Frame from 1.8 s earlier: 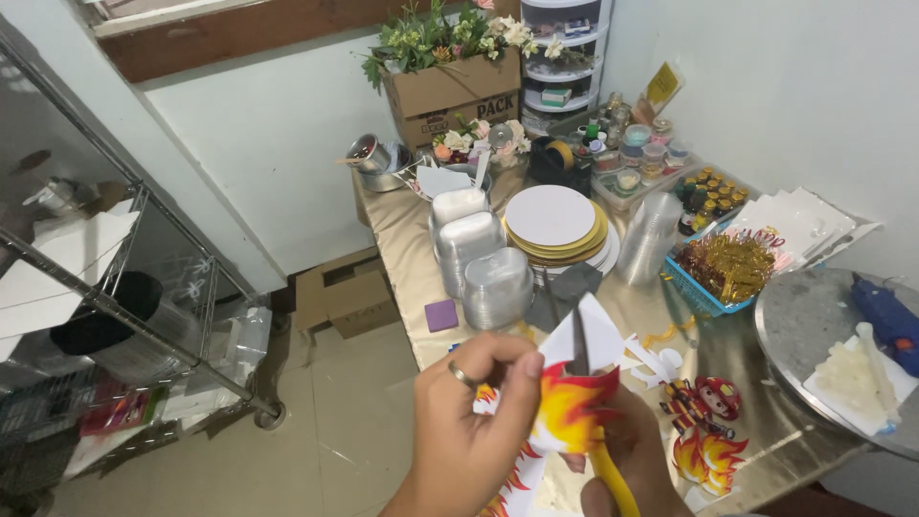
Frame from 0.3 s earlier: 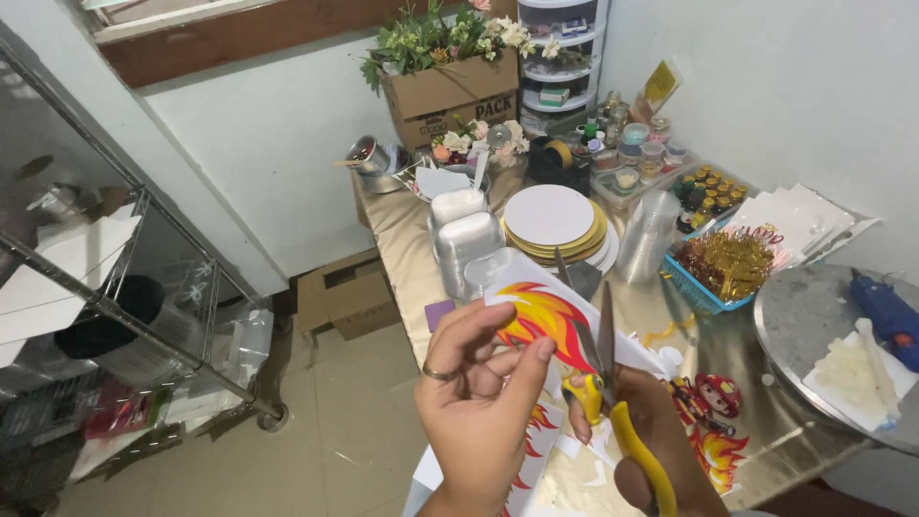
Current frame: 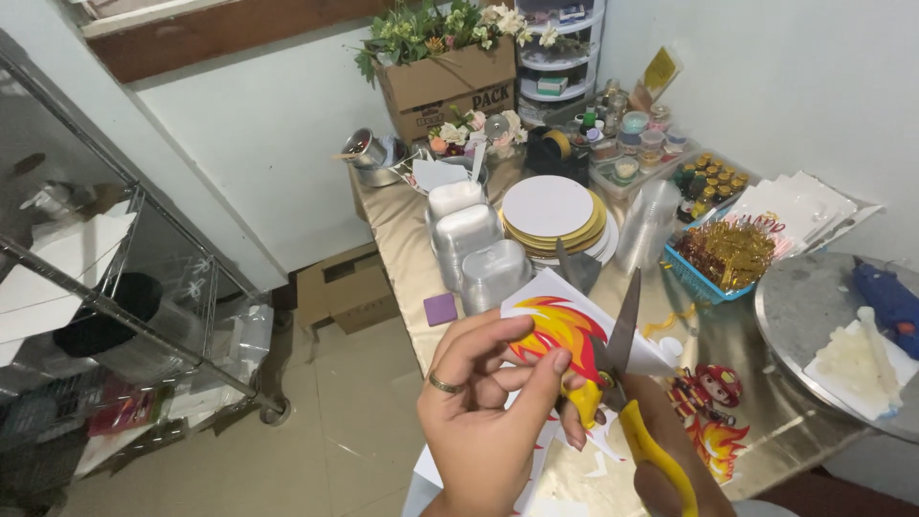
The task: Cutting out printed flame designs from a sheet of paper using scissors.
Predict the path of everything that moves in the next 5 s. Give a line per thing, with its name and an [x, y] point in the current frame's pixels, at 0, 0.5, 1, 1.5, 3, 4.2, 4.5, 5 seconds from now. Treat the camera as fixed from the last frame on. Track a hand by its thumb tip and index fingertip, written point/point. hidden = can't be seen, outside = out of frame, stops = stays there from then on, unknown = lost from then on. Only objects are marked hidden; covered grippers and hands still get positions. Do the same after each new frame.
paper flame cutout: [557, 333] [550, 339] [547, 341] [539, 338] [537, 334] [545, 341] [547, 345] [549, 348]
left hand: [552, 364]/[521, 325] [553, 367]/[531, 327] [549, 367]/[527, 312] [538, 362]/[516, 307] [544, 361]/[508, 302] [562, 367]/[529, 304] stops
right hand: [647, 476]/[573, 383] [643, 469]/[576, 379] [650, 467]/[591, 376] [651, 460]/[580, 385] [640, 471]/[610, 389] [649, 471]/[605, 388] [617, 452]/[615, 353] [616, 459]/[617, 354]

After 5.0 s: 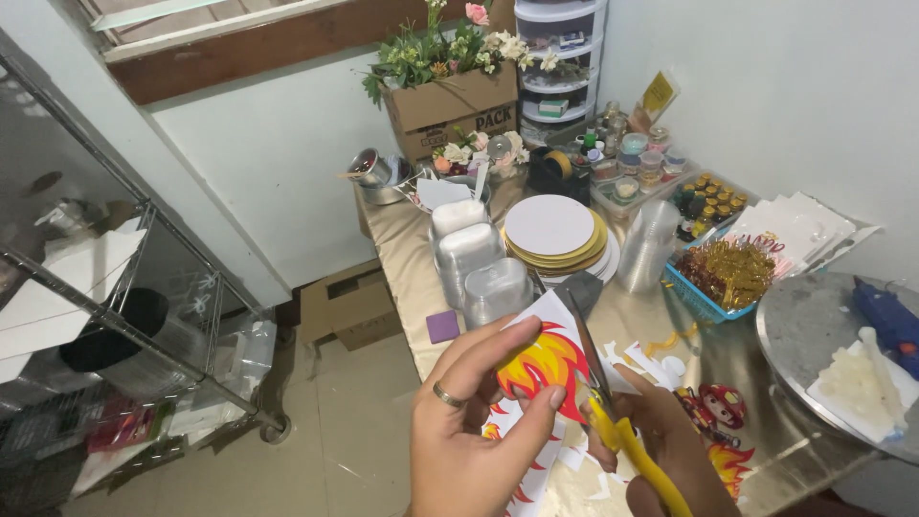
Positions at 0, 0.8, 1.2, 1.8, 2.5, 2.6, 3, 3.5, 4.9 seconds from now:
yellow-handled scissors: [605, 398] [594, 393] [609, 409] [616, 397] [618, 401] [618, 400] [621, 406] [629, 408] [631, 403]
paper flame cutout: [546, 365] [531, 341] [564, 368] [563, 362] [568, 368] [568, 368] [567, 374] [576, 378] [584, 372]
left hand: [555, 392]/[530, 325] [530, 377]/[497, 316] [556, 399]/[529, 342] [557, 400]/[529, 339] [558, 406]/[533, 346] [559, 406]/[534, 347] [556, 411]/[533, 349] [562, 413]/[551, 352] [559, 404]/[549, 367]
right hand: [615, 477]/[617, 372] [617, 486]/[594, 388] [632, 484]/[601, 361] [642, 459]/[583, 389] [641, 466]/[596, 377] [638, 463]/[603, 381] [652, 493]/[617, 386] [624, 454]/[617, 386] [672, 491]/[597, 345]

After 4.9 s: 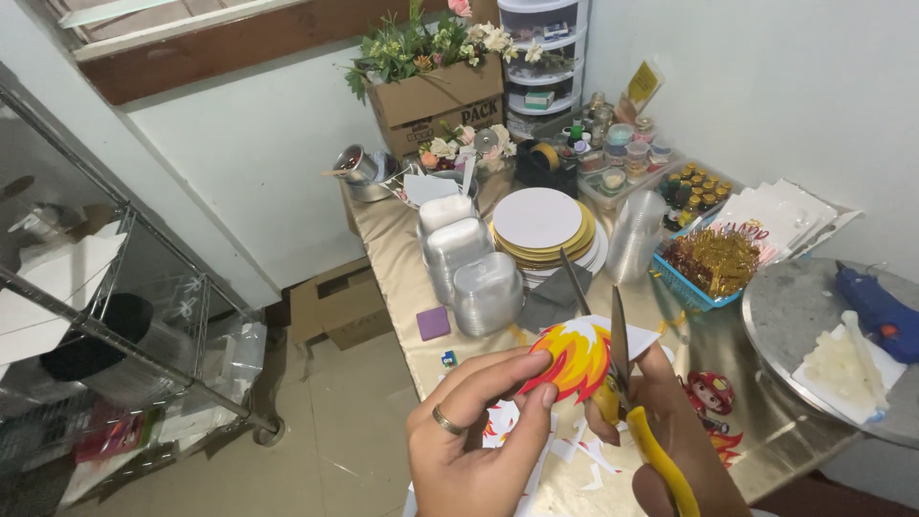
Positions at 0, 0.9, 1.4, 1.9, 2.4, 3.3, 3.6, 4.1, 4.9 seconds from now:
yellow-handled scissors: [620, 391] [615, 385] [601, 388] [587, 374] [572, 387] [574, 391] [573, 396] [559, 398] [553, 413]
paper flame cutout: [572, 360] [557, 358] [554, 372] [554, 359] [581, 376] [596, 368] [586, 382] [576, 387] [572, 386]
left hand: [548, 393]/[537, 357] [534, 390]/[524, 349] [538, 345]/[513, 290] [504, 343]/[506, 331] [537, 371]/[528, 340] [524, 354]/[515, 347] [522, 361]/[513, 361] [520, 376]/[477, 353] [513, 378]/[464, 346]
right hand: [661, 476]/[586, 334] [634, 372]/[596, 369] [648, 471]/[618, 390] [595, 381]/[574, 340] [589, 428]/[548, 398] [571, 428]/[547, 443] [574, 476]/[550, 476] [580, 438]/[556, 432] [582, 474]/[549, 436]

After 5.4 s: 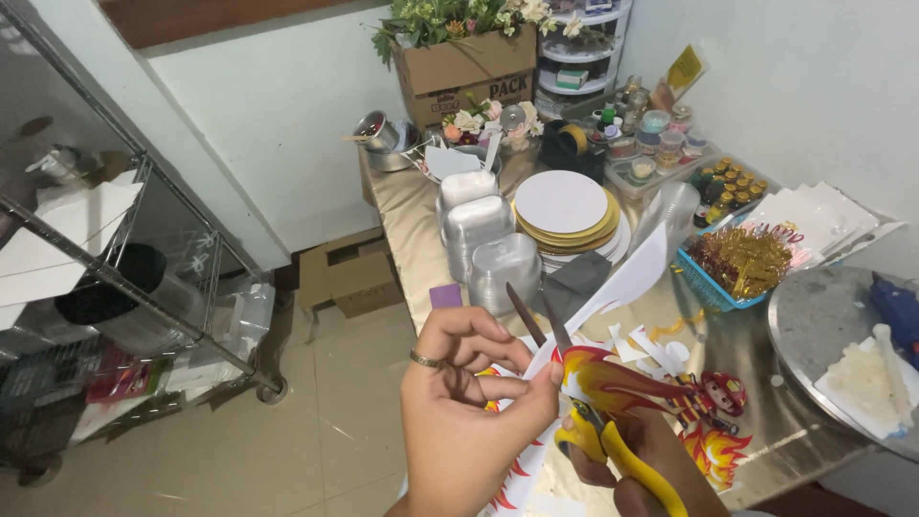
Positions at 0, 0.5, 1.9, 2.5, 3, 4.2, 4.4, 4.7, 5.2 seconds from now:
yellow-handled scissors: [583, 408] [583, 408] [590, 413] [594, 412] [586, 409] [714, 317] [727, 322] [580, 377] [591, 375]
paper flame cutout: [615, 383] [613, 379] [628, 398] [634, 400] [626, 390] [607, 366] [589, 349] [508, 316] [536, 328]
left hand: [553, 373]/[503, 335] [551, 374]/[501, 332] [559, 382]/[508, 340] [566, 389]/[515, 340] [562, 383]/[512, 337] [601, 367]/[575, 332] [571, 359]/[569, 344] [509, 318]/[499, 290] [539, 337]/[530, 309]
right hand: [634, 490]/[573, 431] [625, 491]/[567, 412] [606, 402]/[574, 405] [578, 471]/[578, 394] [574, 462]/[583, 383] [635, 347]/[661, 334] [653, 352]/[652, 339] [633, 465]/[586, 403] [621, 474]/[579, 397]

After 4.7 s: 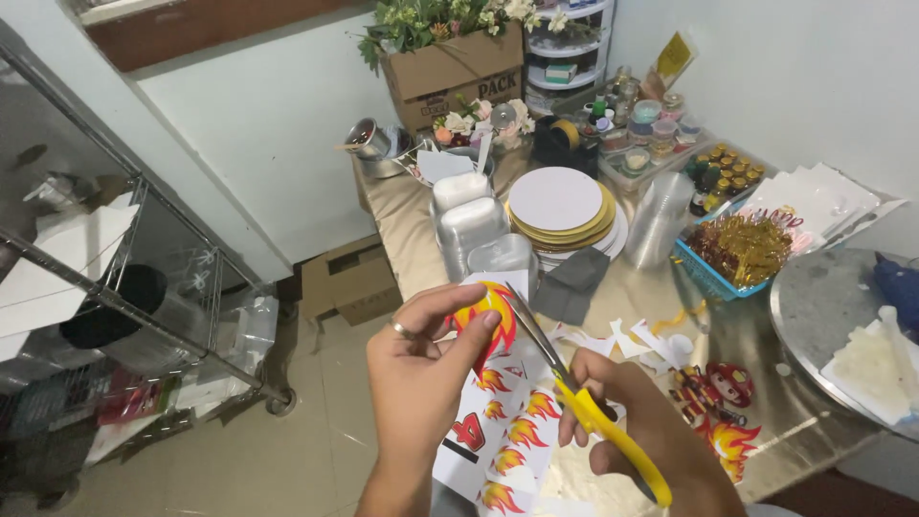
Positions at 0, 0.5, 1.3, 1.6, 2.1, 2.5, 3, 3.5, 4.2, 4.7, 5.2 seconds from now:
yellow-handled scissors: [563, 376] [573, 375] [580, 378] [583, 375] [587, 374] [589, 377] [595, 385] [594, 379] [608, 388] [608, 377] [616, 382]
paper flame cutout: [485, 319] [508, 329] [520, 345] [524, 347] [526, 346] [522, 343] [517, 348] [515, 349] [525, 356] [531, 337] [539, 344]
left hand: [486, 322]/[475, 293] [515, 339]/[505, 311] [528, 354]/[519, 323] [530, 357]/[525, 326] [531, 357]/[526, 325] [527, 355]/[522, 322] [526, 359]/[524, 323] [531, 362]/[521, 324] [537, 373]/[537, 331] [534, 363]/[529, 341] [539, 373]/[535, 345]
right hand: [615, 465]/[573, 402] [600, 476]/[565, 396] [585, 441]/[565, 406] [580, 418]/[562, 401] [625, 469]/[595, 403] [593, 446]/[596, 403] [621, 485]/[616, 414] [610, 466]/[615, 410] [600, 467]/[633, 417] [626, 476]/[624, 407] [636, 486]/[634, 409]

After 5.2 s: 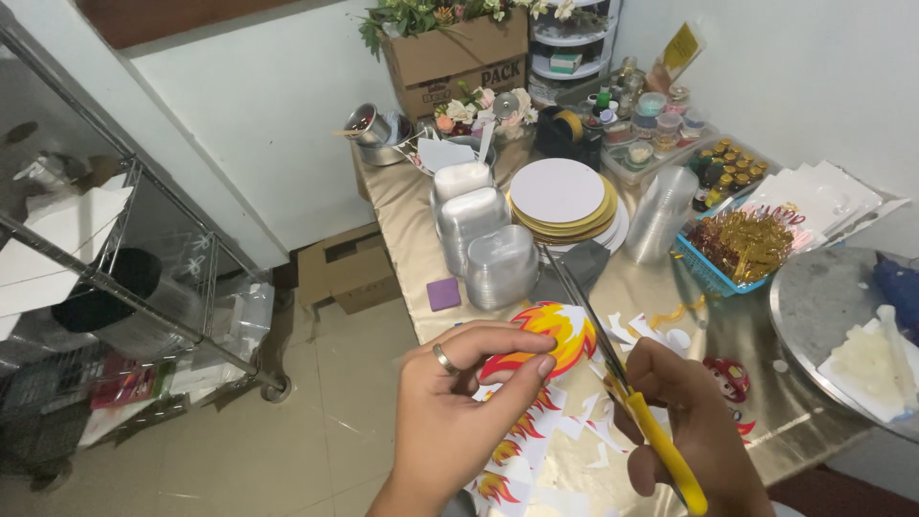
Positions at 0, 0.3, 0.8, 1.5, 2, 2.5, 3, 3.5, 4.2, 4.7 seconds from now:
yellow-handled scissors: [619, 379] [618, 379] [620, 383] [618, 381] [676, 347] [790, 383] outside [890, 423] [789, 398] [776, 392]
paper flame cutout: [546, 340] [537, 337] [545, 348] [539, 339] [550, 316] [567, 406] [720, 463] [715, 449] stops
left hand: [542, 369]/[539, 341] [530, 364]/[520, 337] [542, 373]/[533, 343] [535, 368]/[528, 332] [546, 338]/[536, 306] [559, 415]/[558, 402] [698, 479]/[701, 461] [539, 432]/[533, 405] outside outside
right hand: [639, 485]/[635, 406] [610, 470]/[634, 406] [660, 489]/[628, 406] [607, 461]/[628, 415] [660, 397]/[674, 377] [766, 390]/[769, 393] outside/[876, 452] [886, 439]/[844, 436] [799, 401]/[783, 401] [765, 398]/[755, 399]

